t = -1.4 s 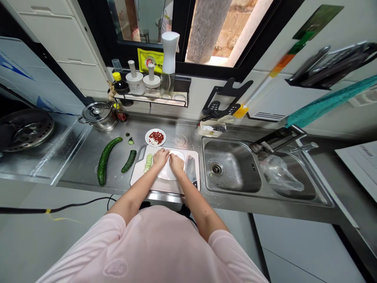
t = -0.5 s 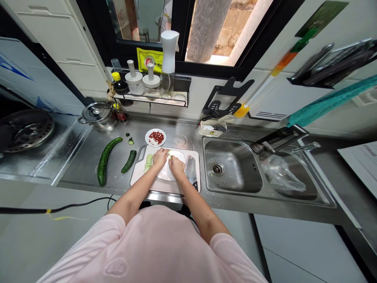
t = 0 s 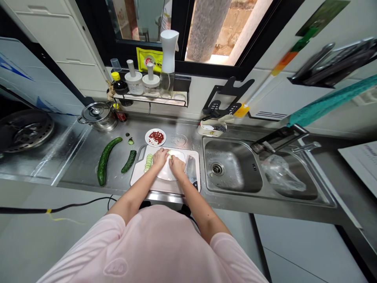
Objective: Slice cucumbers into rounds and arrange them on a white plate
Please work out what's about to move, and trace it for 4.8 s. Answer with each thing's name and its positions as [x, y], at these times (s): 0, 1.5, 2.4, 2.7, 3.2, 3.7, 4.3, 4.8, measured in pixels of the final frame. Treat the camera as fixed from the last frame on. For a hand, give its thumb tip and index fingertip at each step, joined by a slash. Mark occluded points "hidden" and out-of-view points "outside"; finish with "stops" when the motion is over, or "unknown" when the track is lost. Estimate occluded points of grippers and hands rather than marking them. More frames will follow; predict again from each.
thin cucumber slice: hidden [147, 168] [147, 168] [147, 170] [147, 169] [160, 160] [166, 162] [167, 162]
left hand: [168, 154]/[169, 151] [154, 172]/[154, 170] [147, 173]/[144, 171] [146, 172]/[145, 172] [146, 169]/[144, 168] [160, 160]/[158, 157] [166, 161]/[164, 156] [162, 160]/[162, 158]
right hand: [171, 160]/[172, 158] [171, 172]/[170, 170] [175, 174]/[173, 172] [176, 175]/[174, 173] [177, 175]/[175, 173] [173, 161]/[172, 158] [170, 157]/[168, 155] [172, 157]/[170, 159]

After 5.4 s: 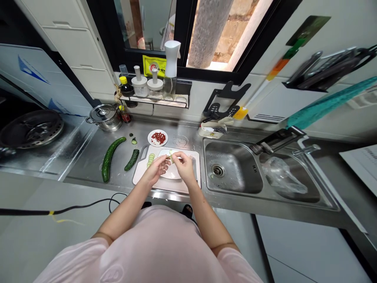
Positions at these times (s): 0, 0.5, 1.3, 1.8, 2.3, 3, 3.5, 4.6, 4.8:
left hand: [166, 155]/[169, 158] [169, 160]/[165, 154] stops

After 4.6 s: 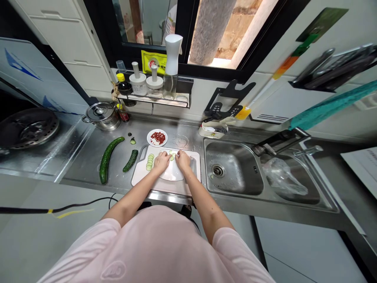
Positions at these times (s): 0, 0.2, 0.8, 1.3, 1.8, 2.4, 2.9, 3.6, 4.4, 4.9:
thin cucumber slice: hidden hidden hidden hidden hidden [148, 167] [148, 167] [147, 168] [151, 166] [166, 161]
left hand: [169, 160]/[172, 156] [169, 160]/[173, 157] [169, 160]/[172, 157] [168, 160]/[172, 157] [158, 160]/[162, 158] [147, 169]/[149, 165] [148, 169]/[146, 169] [149, 170]/[146, 167] [151, 165]/[149, 164] [164, 163]/[162, 159]
right hand: [177, 155]/[177, 154] [177, 155]/[178, 154] [178, 155]/[178, 154] [178, 156]/[177, 155] [177, 158]/[176, 156] [178, 171]/[178, 169] [182, 175]/[181, 173] [182, 176]/[181, 173] [182, 176]/[181, 174] [176, 162]/[175, 159]

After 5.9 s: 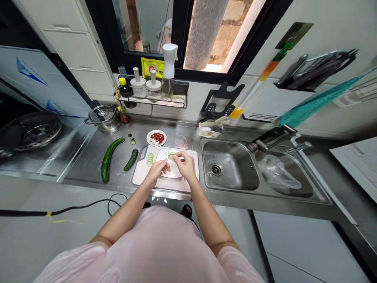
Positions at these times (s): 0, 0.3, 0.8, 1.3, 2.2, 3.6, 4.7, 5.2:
thin cucumber slice: [171, 156] [171, 158] [173, 155] [172, 154] [173, 153] [178, 165] stops
left hand: [167, 159]/[169, 166] [167, 154]/[173, 161] [173, 155]/[171, 153] [173, 156]/[170, 151] [174, 155]/[172, 149] [176, 164]/[177, 160] stops
right hand: [175, 155]/[174, 157] [176, 156]/[175, 158] [176, 156]/[175, 159] [175, 157]/[175, 159] [176, 157]/[176, 160] [181, 167]/[180, 167] stops

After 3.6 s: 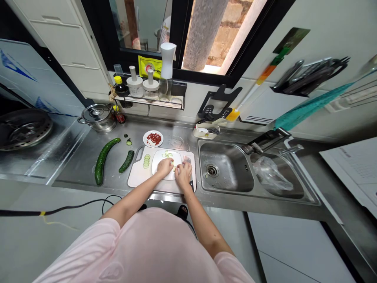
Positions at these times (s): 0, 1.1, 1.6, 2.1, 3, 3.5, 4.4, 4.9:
left hand: [172, 165]/[173, 161] [174, 163]/[175, 161] [174, 163]/[175, 161] [174, 163]/[175, 161] [163, 167]/[164, 166] [156, 168]/[157, 166] [145, 163]/[141, 162] [146, 168]/[143, 165]
right hand: [177, 168]/[177, 168] [177, 168]/[177, 165] [178, 168]/[177, 165] [178, 168]/[178, 165] [182, 176]/[181, 173] [179, 170]/[178, 168] [180, 177]/[179, 175] [180, 173]/[179, 171]

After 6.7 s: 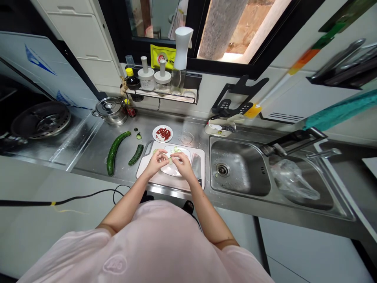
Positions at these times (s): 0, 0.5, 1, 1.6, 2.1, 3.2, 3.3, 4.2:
thin cucumber slice: [170, 159] [170, 160] [173, 160] [170, 163] [170, 162] [171, 158] [170, 158] [181, 157]
left hand: [169, 161]/[167, 153] [167, 160]/[165, 156] [168, 157]/[176, 169] [169, 162]/[169, 162] [170, 165]/[167, 160] [171, 161]/[165, 152] [171, 160]/[165, 151] [178, 157]/[175, 153]
right hand: [172, 158]/[170, 156] [174, 157]/[172, 159] [176, 157]/[175, 158] [174, 161]/[173, 162] [173, 162]/[172, 163] [174, 161]/[173, 160] [174, 161]/[174, 161] [183, 156]/[185, 159]

